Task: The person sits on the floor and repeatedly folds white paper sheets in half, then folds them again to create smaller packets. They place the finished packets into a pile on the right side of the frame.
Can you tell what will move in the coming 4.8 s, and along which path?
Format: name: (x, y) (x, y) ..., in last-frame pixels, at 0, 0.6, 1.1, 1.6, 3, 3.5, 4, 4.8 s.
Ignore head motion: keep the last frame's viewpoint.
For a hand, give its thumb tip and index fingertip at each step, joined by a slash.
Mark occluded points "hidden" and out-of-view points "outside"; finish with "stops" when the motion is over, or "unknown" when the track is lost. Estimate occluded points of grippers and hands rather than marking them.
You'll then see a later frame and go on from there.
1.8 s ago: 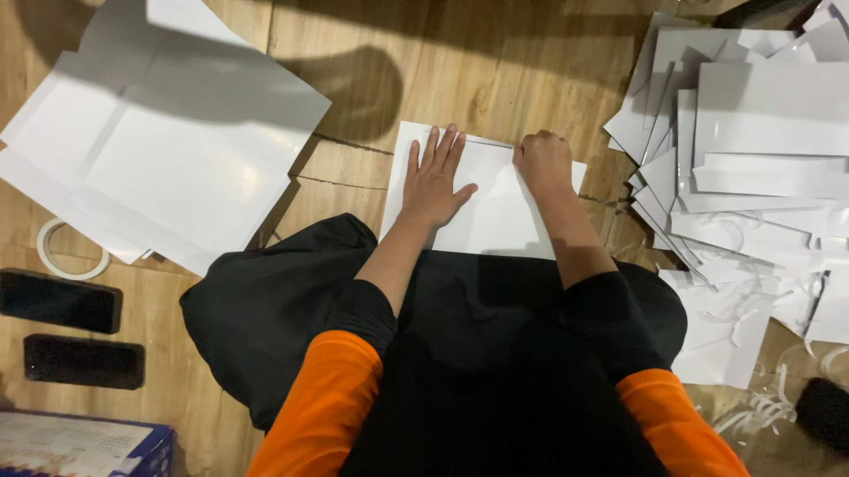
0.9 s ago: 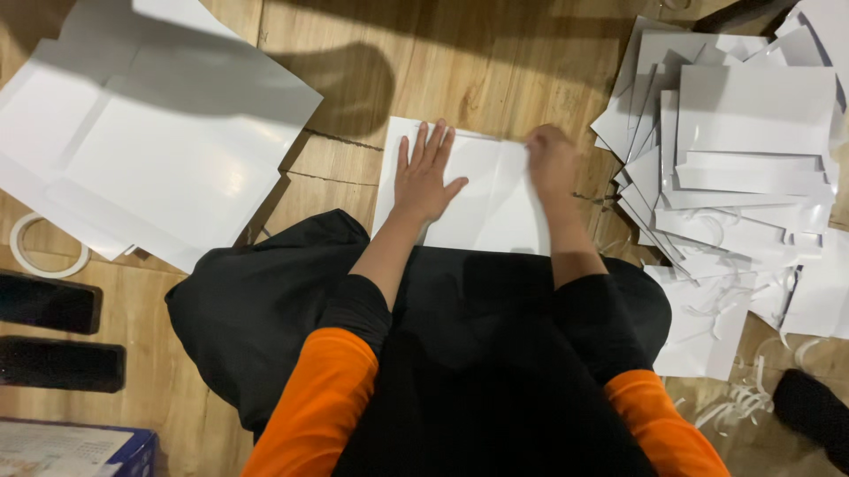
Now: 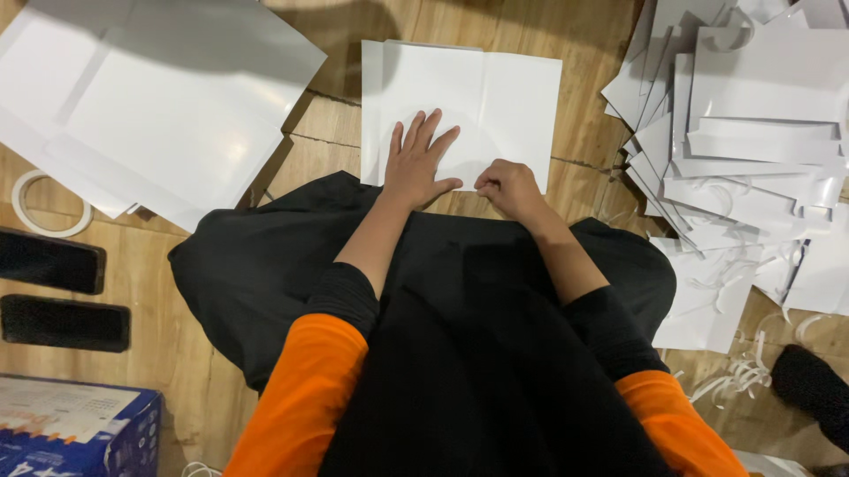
white paper envelope sheet with blue printed side: (460, 117) (460, 119) (462, 106) (544, 116) (491, 129) (493, 88) (493, 90) (486, 83)
left hand: (462, 184)/(456, 129) (462, 183)/(458, 132) (457, 155)/(456, 174) (498, 109)/(488, 81) (419, 151)/(424, 136) (425, 137)/(413, 132) (430, 136)/(420, 93) (430, 141)/(397, 55)
right hand: (474, 191)/(477, 186) (482, 191)/(484, 180) (703, 145)/(702, 139) (601, 91)/(632, 71) (533, 178)/(541, 147) (534, 148)/(561, 138) (430, 125)/(460, 65) (435, 87)/(461, 52)

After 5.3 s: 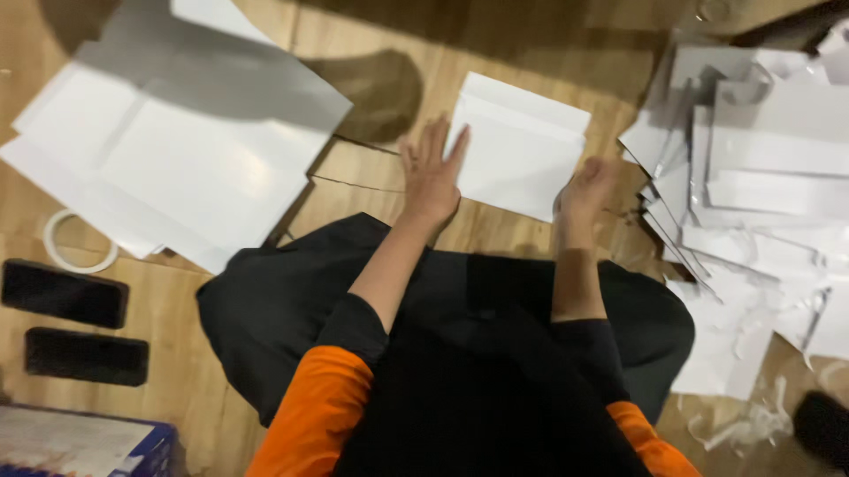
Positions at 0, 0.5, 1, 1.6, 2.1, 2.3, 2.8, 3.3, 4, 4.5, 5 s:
white paper envelope sheet with blue printed side: (517, 146) (477, 148) (476, 148) (477, 147) (478, 148) (477, 146) (646, 88) (766, 134) stops
white paper envelope sheet: (212, 135) (212, 135) (212, 135) (212, 135) (212, 135) (212, 135) (206, 136) (303, 120) (504, 157) (501, 167) (497, 181)
left hand: (450, 182)/(468, 129) (524, 220)/(531, 185) (524, 218)/(530, 191) (515, 215)/(529, 180) (516, 214)/(529, 177) (511, 206)/(518, 157) (363, 162)/(364, 135) (354, 164)/(355, 169) (450, 220)/(450, 179) (491, 166)/(490, 90) (497, 176)/(479, 122)
right hand: (592, 162)/(587, 159) (537, 189)/(551, 177) (558, 134)/(578, 148) (529, 187)/(569, 183) (585, 147)/(592, 156) (516, 191)/(536, 194) (660, 174)/(698, 163) (505, 204)/(519, 188) (498, 227)/(533, 196) (479, 139)/(490, 85) (550, 132)/(553, 132)

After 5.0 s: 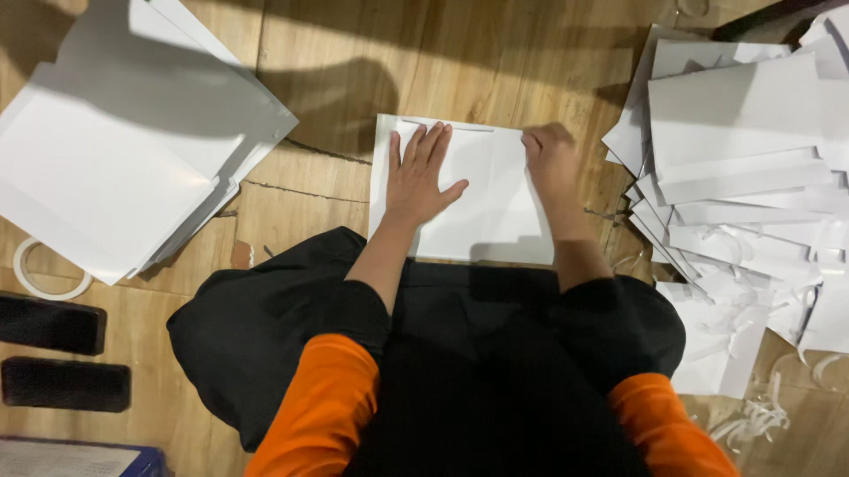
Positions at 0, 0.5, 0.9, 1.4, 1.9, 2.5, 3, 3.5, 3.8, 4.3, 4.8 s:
white paper envelope sheet: (467, 189) (469, 191) (467, 191) (465, 189) (468, 187) (464, 145) (464, 147) (467, 150) (463, 144) (460, 147) (465, 151)
thin white tape backing strip: hidden hidden hidden (544, 131) (628, 142) (772, 159) stops
left hand: (469, 183)/(448, 129) (468, 183)/(448, 130) (467, 183)/(449, 131) (467, 183)/(448, 131) (480, 270)/(467, 199) (463, 217)/(461, 166) (464, 217)/(462, 167) (460, 217)/(459, 169) (466, 215)/(467, 184) (481, 241)/(480, 198) (481, 245)/(480, 204)
right hand: (523, 134)/(526, 134) (515, 127)/(515, 139) (534, 112)/(533, 120) (561, 127)/(554, 122) (591, 209)/(593, 201) (477, 221)/(481, 217) (490, 235)/(498, 225) (723, 196)/(738, 186) (630, 207)/(668, 199) (528, 183)/(530, 185) (541, 100)/(575, 96)

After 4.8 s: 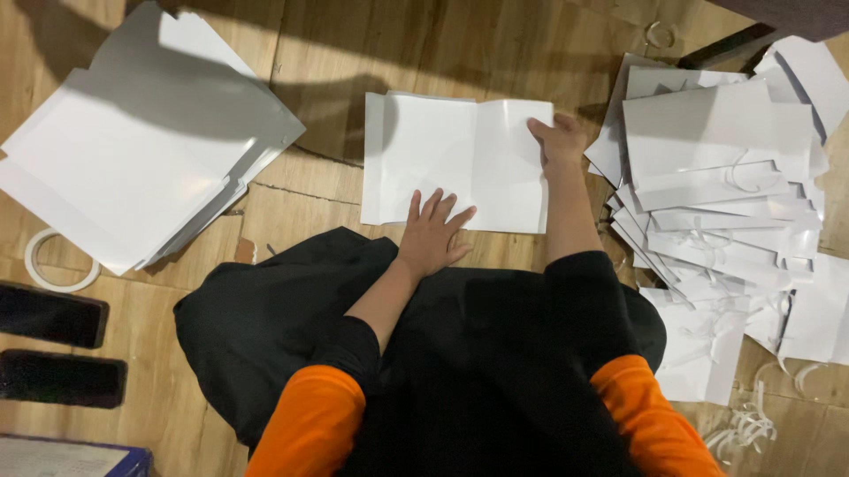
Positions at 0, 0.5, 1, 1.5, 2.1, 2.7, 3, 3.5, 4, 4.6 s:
white paper envelope sheet: (458, 163) (457, 162) (531, 191) (540, 157) (517, 148) (477, 178) (480, 177) (477, 178) (477, 177) (478, 146)
left hand: (472, 249)/(472, 212) (472, 248)/(473, 210) (440, 179)/(464, 171) (457, 136)/(474, 133) (436, 132)/(452, 102) (416, 176)/(415, 137) (418, 175)/(427, 132) (420, 178)/(426, 129) (411, 184)/(404, 189) (414, 193)/(407, 191)
right hand: (528, 119)/(559, 117) (533, 132)/(557, 114) (642, 189)/(617, 136) (572, 172)/(577, 149) (585, 142)/(616, 115) (535, 188)/(554, 173) (538, 157)/(547, 154) (526, 178)/(552, 176) (543, 212)/(529, 202) (521, 198)/(538, 201)

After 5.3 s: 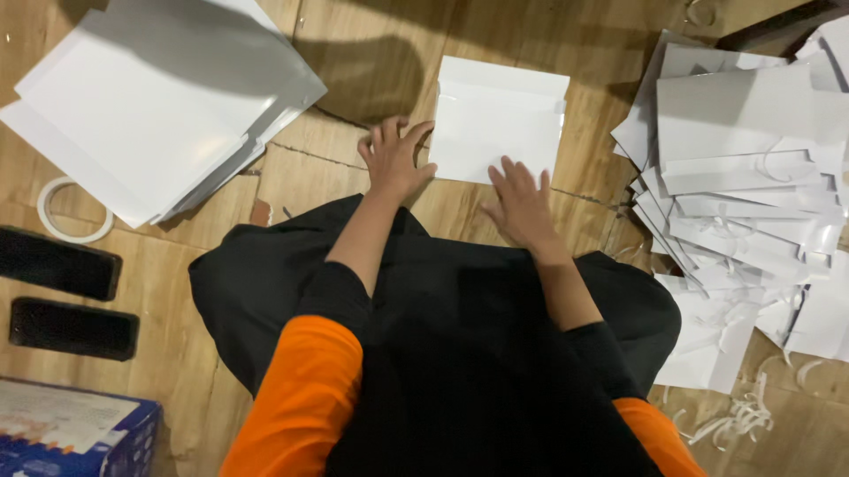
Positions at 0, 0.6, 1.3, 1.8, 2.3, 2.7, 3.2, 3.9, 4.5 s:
white paper envelope sheet: (499, 123) (502, 130) (503, 133) (460, 133) (460, 137) (461, 134) (465, 146) (768, 151) (768, 151)
white paper envelope sheet: (159, 97) (159, 97) (159, 97) (159, 97) (159, 97) (159, 97) (159, 97) (188, 83) (412, 50)
left hand: (435, 167)/(430, 127) (437, 170)/(445, 104) (437, 175)/(430, 95) (510, 197)/(509, 160) (508, 196)/(519, 169) (496, 184)/(505, 147) (468, 147)/(465, 124) (219, 147)/(208, 148) (386, 134)/(378, 143)
right hand: (481, 201)/(491, 169) (445, 139)/(467, 116) (540, 114)/(552, 108) (513, 180)/(521, 172) (539, 130)/(563, 140) (490, 223)/(545, 174) (505, 179)/(516, 173) (543, 216)/(538, 207) (458, 198)/(443, 173)

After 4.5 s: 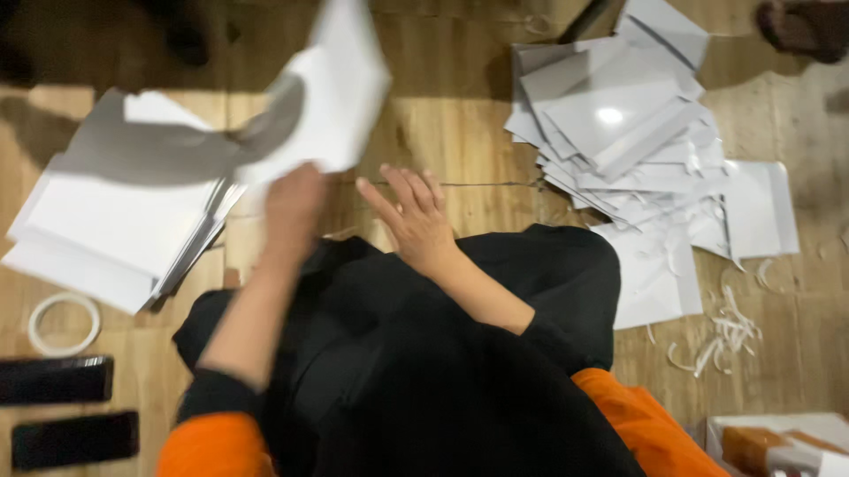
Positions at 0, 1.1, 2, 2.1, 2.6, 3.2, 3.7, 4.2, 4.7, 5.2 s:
white paper envelope sheet: (318, 106) (431, 158) (426, 185) (425, 184) (423, 184) (418, 175) (404, 161) (407, 161) (407, 162) (403, 145)
thin white tape backing strip: hidden hidden hidden hidden hidden (477, 134) (524, 127) (585, 118) stops
left hand: (317, 174)/(313, 183) (367, 192)/(360, 148) (414, 161)/(400, 132) (414, 161)/(401, 133) (412, 160)/(401, 134) (412, 160)/(398, 129) (429, 221)/(408, 173) (423, 214)/(409, 178) (423, 215)/(409, 179) (419, 188)/(413, 194)
right hand: (387, 207)/(361, 182) (441, 165)/(452, 134) (455, 145)/(457, 146) (455, 142)/(458, 147) (457, 138)/(458, 142) (486, 124)/(487, 121) (464, 194)/(461, 186) (435, 221)/(435, 218) (443, 224)/(447, 213) (614, 158)/(610, 144)

